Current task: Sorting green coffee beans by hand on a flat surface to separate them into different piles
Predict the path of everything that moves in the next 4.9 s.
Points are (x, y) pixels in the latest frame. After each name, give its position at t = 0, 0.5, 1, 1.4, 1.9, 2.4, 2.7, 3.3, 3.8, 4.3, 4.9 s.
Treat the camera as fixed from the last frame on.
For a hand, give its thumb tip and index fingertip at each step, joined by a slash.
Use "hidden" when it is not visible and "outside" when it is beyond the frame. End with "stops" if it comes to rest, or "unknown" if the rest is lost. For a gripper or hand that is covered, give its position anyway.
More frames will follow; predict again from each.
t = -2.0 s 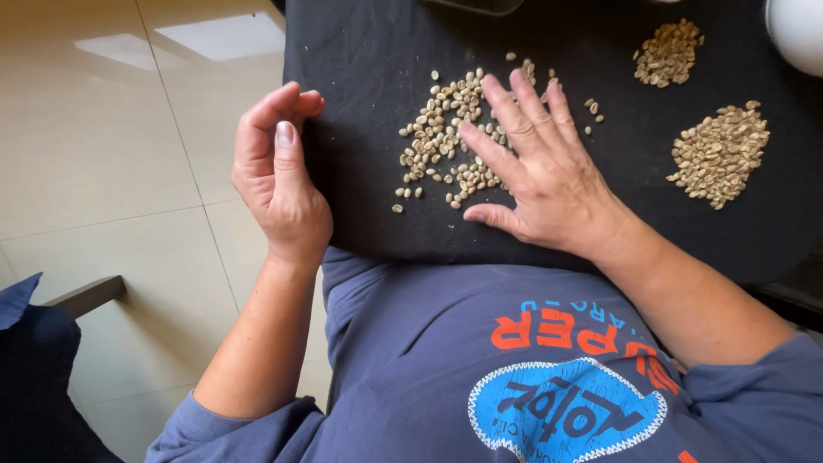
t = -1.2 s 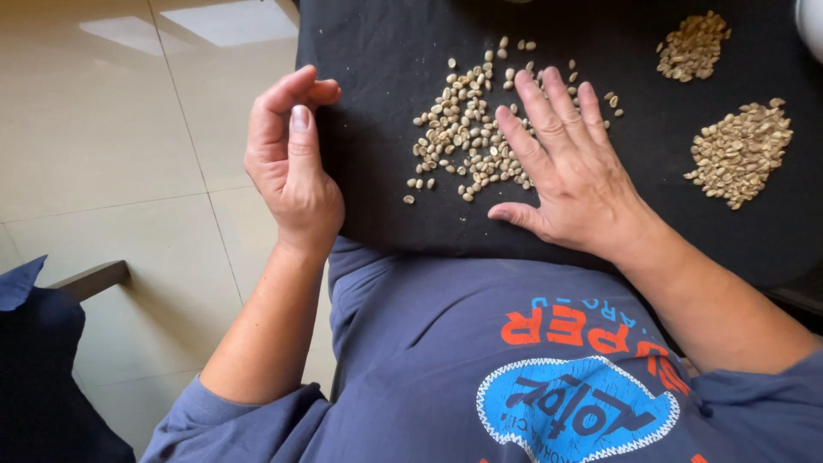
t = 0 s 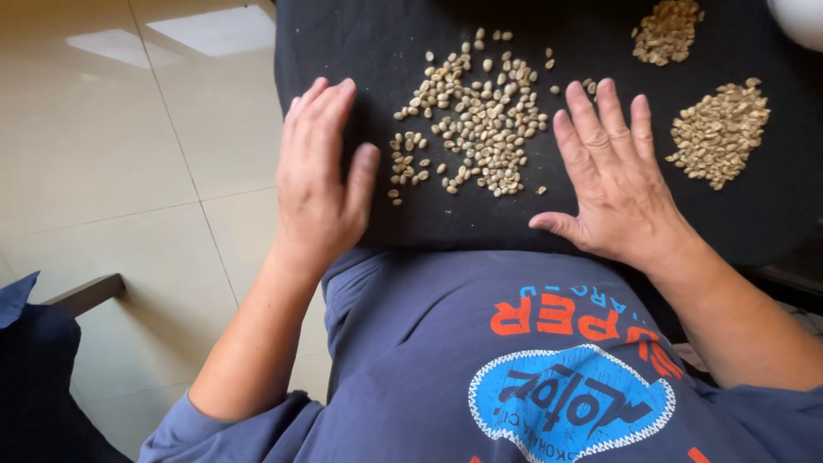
batch of green coffee beans: (476, 122) (477, 119) (491, 120) (489, 112) (496, 113) (500, 116) (505, 112) (469, 116) stops
left hand: (367, 146)/(348, 89) (440, 171)/(382, 74) (462, 190)/(429, 96) (488, 245)/(512, 178) (476, 241)/(472, 141) (471, 213)/(431, 106) (449, 159)/(411, 72) (348, 98)/(350, 37) stops
right hand: (527, 231)/(556, 118) (514, 219)/(507, 150) (559, 189)/(560, 154) (566, 179)/(583, 129) (537, 188)/(560, 99) (499, 210)/(522, 104) (521, 162)/(518, 155) (525, 142)/(531, 146) (457, 148)/(451, 148) (453, 140)/(469, 143) (510, 127)/(513, 126)

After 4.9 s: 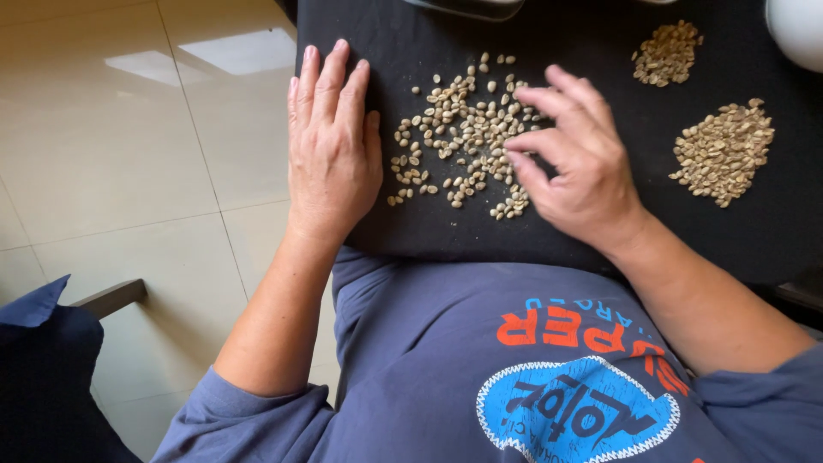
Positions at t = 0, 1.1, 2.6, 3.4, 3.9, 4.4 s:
left hand: (365, 115)/(366, 66) (366, 117)/(365, 68) (387, 139)/(413, 121) (417, 119)/(404, 130) (332, 106)/(353, 97) (327, 107)/(349, 104)
right hand: (511, 145)/(514, 145) (466, 192)/(473, 112) (528, 147)/(534, 109) (561, 128)/(562, 99) (599, 110)/(583, 88) (592, 108)/(578, 83)

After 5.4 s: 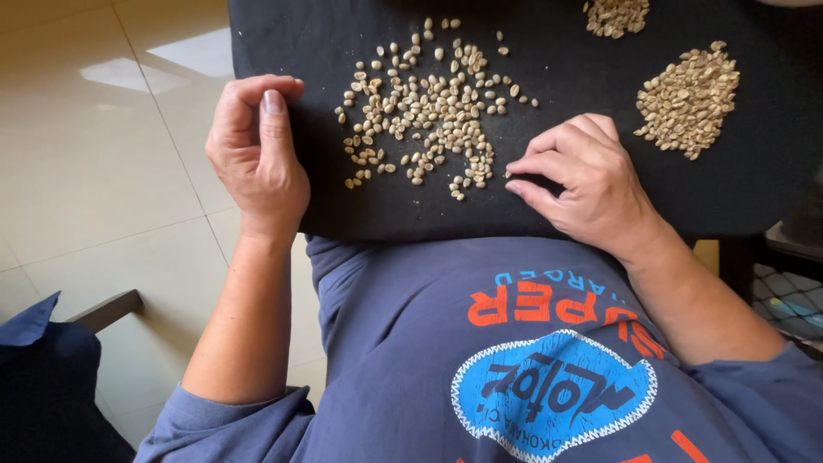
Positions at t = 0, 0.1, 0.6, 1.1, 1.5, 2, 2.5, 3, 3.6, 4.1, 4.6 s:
single green coffee bean: (508, 175) (505, 176) (520, 167) (534, 150) (549, 128) (538, 141) (506, 142) hidden hidden hidden hidden
left hand: (268, 93)/(292, 89) (269, 93)/(292, 89) (270, 91)/(296, 88) (277, 93)/(302, 89) (282, 92)/(307, 90) (285, 91)/(310, 90) (286, 91)/(312, 91) (286, 95)/(311, 95) (241, 100)/(268, 92) stops
right hand: (505, 175)/(514, 172) (503, 168)/(515, 172) (520, 155)/(527, 158) (538, 143)/(539, 146) (554, 129)/(555, 125) (539, 138)/(540, 136) (502, 164)/(486, 151) (487, 156)/(487, 94) (492, 138)/(509, 56) (458, 134)/(443, 115) (456, 117)/(457, 112)

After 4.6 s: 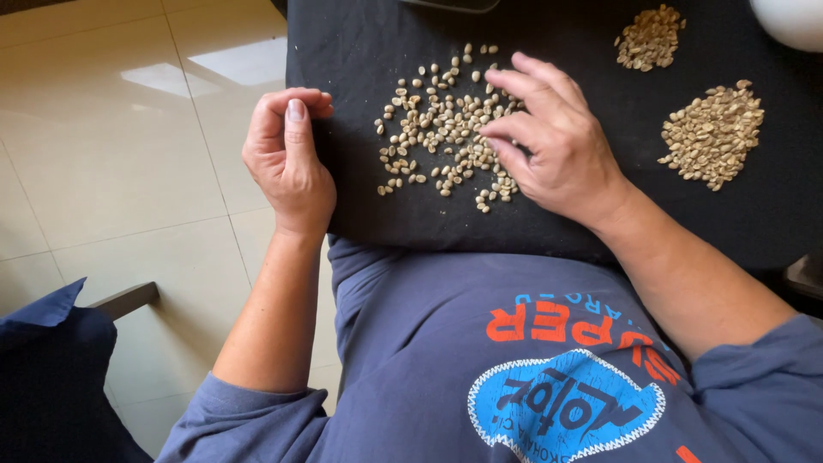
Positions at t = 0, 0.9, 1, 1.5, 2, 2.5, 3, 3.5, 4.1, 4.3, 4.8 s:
left hand: (293, 104)/(321, 102) (296, 101)/(323, 100) (298, 101)/(324, 100) (273, 107)/(309, 98) (254, 110)/(301, 98) (260, 109)/(305, 98) stops
right hand: (487, 133)/(489, 128) (636, 101)/(642, 105) (693, 110)/(696, 113) (555, 187)/(553, 172) (486, 253)/(481, 148) (446, 240)/(440, 131) (429, 228)/(424, 125) (517, 191)/(537, 98) (503, 225)/(500, 141) (515, 205)/(523, 130) (510, 187)/(526, 108)

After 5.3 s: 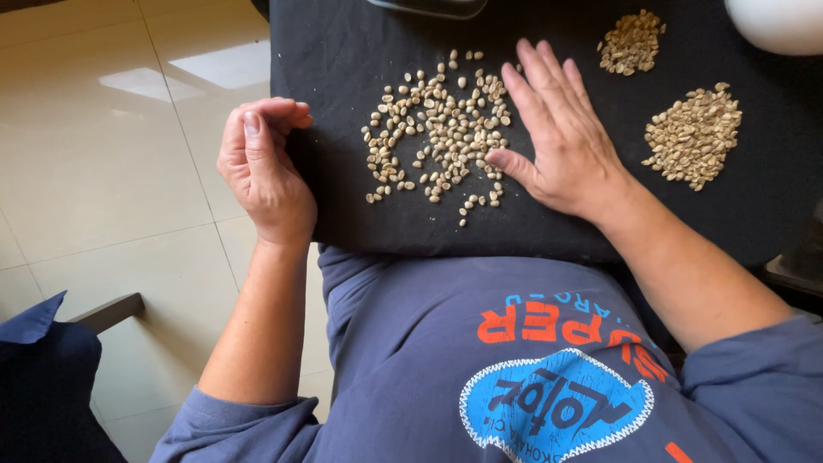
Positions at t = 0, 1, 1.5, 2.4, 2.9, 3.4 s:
batch of green coffee beans: (444, 131) (437, 153) (397, 154) (483, 128) (487, 125) (503, 129)
right hand: (487, 161)/(504, 69) (484, 234)/(501, 120) (374, 221)/(361, 133) (482, 138)/(494, 75) (437, 111)/(466, 119) outside/(573, 16)

